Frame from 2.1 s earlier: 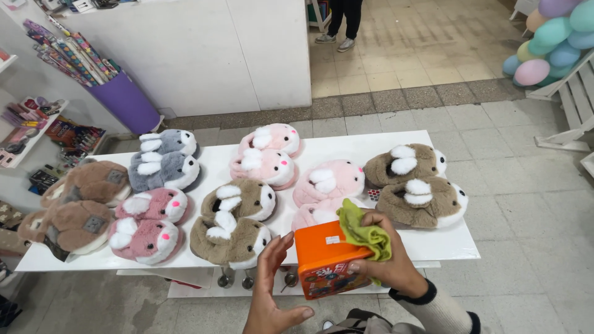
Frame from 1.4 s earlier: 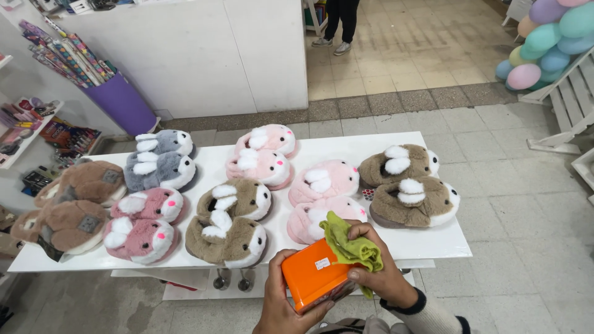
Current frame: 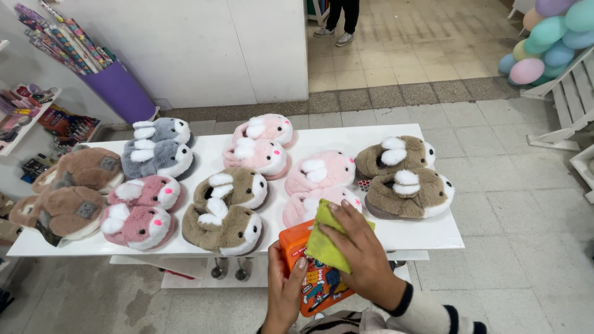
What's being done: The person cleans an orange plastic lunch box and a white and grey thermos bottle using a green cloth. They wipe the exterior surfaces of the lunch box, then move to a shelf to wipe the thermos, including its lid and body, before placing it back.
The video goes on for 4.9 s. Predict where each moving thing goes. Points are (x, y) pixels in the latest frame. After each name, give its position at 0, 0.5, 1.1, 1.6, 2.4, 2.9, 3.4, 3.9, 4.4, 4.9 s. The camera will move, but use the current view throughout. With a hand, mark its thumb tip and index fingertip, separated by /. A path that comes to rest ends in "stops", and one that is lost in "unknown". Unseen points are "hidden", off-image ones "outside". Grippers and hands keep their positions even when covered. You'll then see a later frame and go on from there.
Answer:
orange Mickey Mouse lunch box: (317, 267) (292, 247) (312, 254) (311, 256) (306, 255) (305, 254) (316, 246) (320, 235) (363, 302) (284, 298)
green cleaning cloth: (334, 238) (328, 241) (320, 254) (325, 256) (361, 245) (358, 234) (352, 227) (362, 228) (384, 254) (341, 280)
left hand: (304, 260)/(295, 240) (277, 250)/(266, 235) (330, 279)/(303, 245) (331, 284)/(310, 245) (257, 248)/(279, 232) (253, 246)/(278, 230) (305, 252)/(295, 228) (289, 227)/(298, 218) (332, 286)/(344, 267) (245, 303)/(264, 284)
right hand: (337, 261)/(322, 226) (335, 259)/(314, 237) (312, 269)/(303, 247) (324, 273)/(314, 252) (364, 243)/(343, 229) (359, 238)/(345, 220) (348, 248)/(341, 213) (358, 274)/(350, 229) (400, 278)/(368, 241) (335, 283)/(320, 267)

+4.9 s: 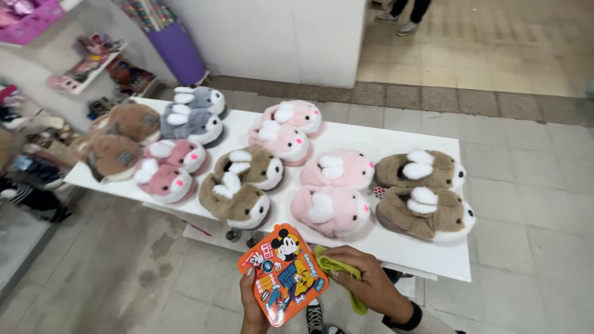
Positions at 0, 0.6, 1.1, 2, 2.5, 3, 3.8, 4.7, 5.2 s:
orange Mickey Mouse lunch box: (283, 274) outside outside outside outside outside hidden hidden hidden
green cleaning cloth: (342, 273) (238, 295) outside outside outside outside outside outside outside
left hand: (249, 268)/(269, 257) (255, 325)/(220, 329) outside outside outside outside outside outside outside
right hand: (335, 273)/(324, 255) (252, 305)/(227, 303) outside outside outside outside outside outside outside

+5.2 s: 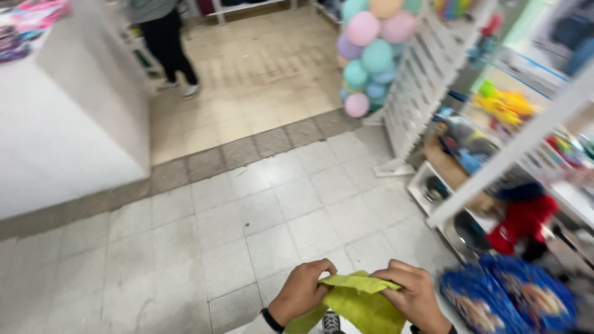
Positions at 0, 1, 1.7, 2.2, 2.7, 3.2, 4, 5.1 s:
green cleaning cloth: (355, 302) (202, 128) (161, 93) (157, 99) (142, 113) (148, 122) (129, 110) (122, 139)
left hand: (325, 288)/(330, 275) (146, 134)/(150, 133) (113, 121)/(112, 111) (123, 124)/(131, 127) (119, 110)/(97, 99) (137, 138)/(142, 127) (77, 134)/(73, 129) (98, 139)/(111, 137)
right hand: (378, 294)/(372, 282) (234, 96)/(236, 105) (205, 61)/(201, 68) (190, 78)/(187, 81) (161, 105)/(153, 101) (154, 95)/(147, 72) (124, 101)/(130, 104) (124, 101)/(116, 118)

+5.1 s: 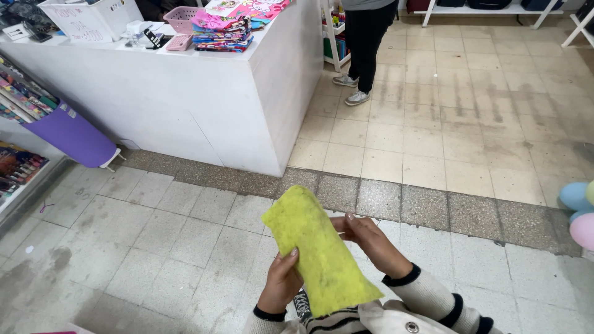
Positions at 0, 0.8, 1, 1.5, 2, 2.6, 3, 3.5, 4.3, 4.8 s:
green cleaning cloth: (317, 252) (319, 236) (326, 234) (294, 233) (254, 214) (208, 169) (191, 147) (180, 150) (178, 151) (175, 145)
left hand: (295, 247)/(306, 235) (290, 240)/(277, 215) (293, 244)/(263, 208) (260, 249)/(251, 231) (220, 235)/(206, 221) (205, 182)/(213, 168) (193, 160)/(200, 151) (174, 151)/(192, 152) (171, 144)/(182, 151) (171, 148)/(208, 158)
right hand: (347, 216)/(324, 225) (353, 217)/(366, 181) (363, 206)/(376, 179) (324, 234)/(313, 204) (286, 207)/(283, 198) (217, 157)/(203, 154) (175, 150)/(174, 140) (160, 147)/(168, 126) (173, 138)/(183, 136) (164, 148)/(182, 127)

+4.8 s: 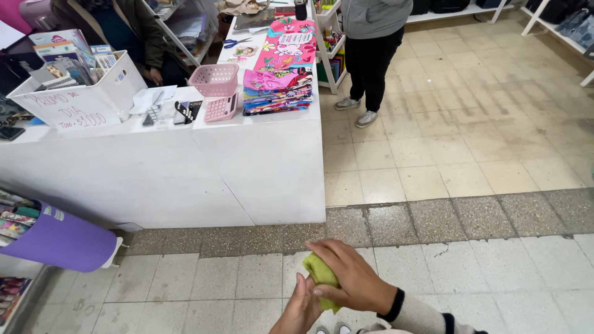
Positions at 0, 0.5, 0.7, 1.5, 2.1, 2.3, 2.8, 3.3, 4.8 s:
green cleaning cloth: (322, 278) (334, 282) (349, 261) (312, 271) (364, 213) (312, 248) (299, 286) (276, 288) outside
left hand: (296, 274)/(332, 267) (296, 284)/(345, 268) (280, 280)/(331, 270) (300, 274)/(304, 269) (258, 253)/(272, 255) (281, 251)/(304, 234) (291, 270)/(301, 269) (247, 303)/(257, 288) outside
right hand: (315, 290)/(311, 244) (326, 267)/(331, 270) (347, 242)/(346, 255) (318, 275)/(310, 268) (371, 216)/(368, 222) (322, 266)/(314, 247) (287, 287)/(273, 251) (266, 281)/(253, 265) outside

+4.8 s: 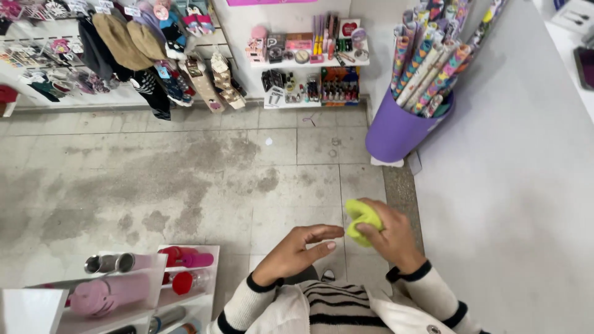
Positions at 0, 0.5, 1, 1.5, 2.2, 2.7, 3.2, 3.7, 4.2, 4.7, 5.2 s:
green cleaning cloth: (362, 222) (333, 109) (340, 41) outside outside (336, 34) (263, 64) (243, 107) (228, 130) (199, 200) (139, 332)
left hand: (331, 242)/(341, 228) (312, 119)/(321, 116) (316, 38)/(324, 35) outside (365, 16)/(372, 26) (341, 32)/(350, 43) (265, 56)/(271, 68) (258, 114)/(248, 120) (244, 116)/(233, 141) (224, 176)/(219, 200) (158, 291)/(144, 319)
right hand: (360, 220)/(363, 199) (329, 108)/(335, 94) (336, 39)/(345, 29) outside outside (330, 39)/(353, 26) (258, 76)/(267, 75) (230, 74)/(232, 96) (231, 129)/(229, 140) (198, 202)/(188, 215) (134, 327)/outside

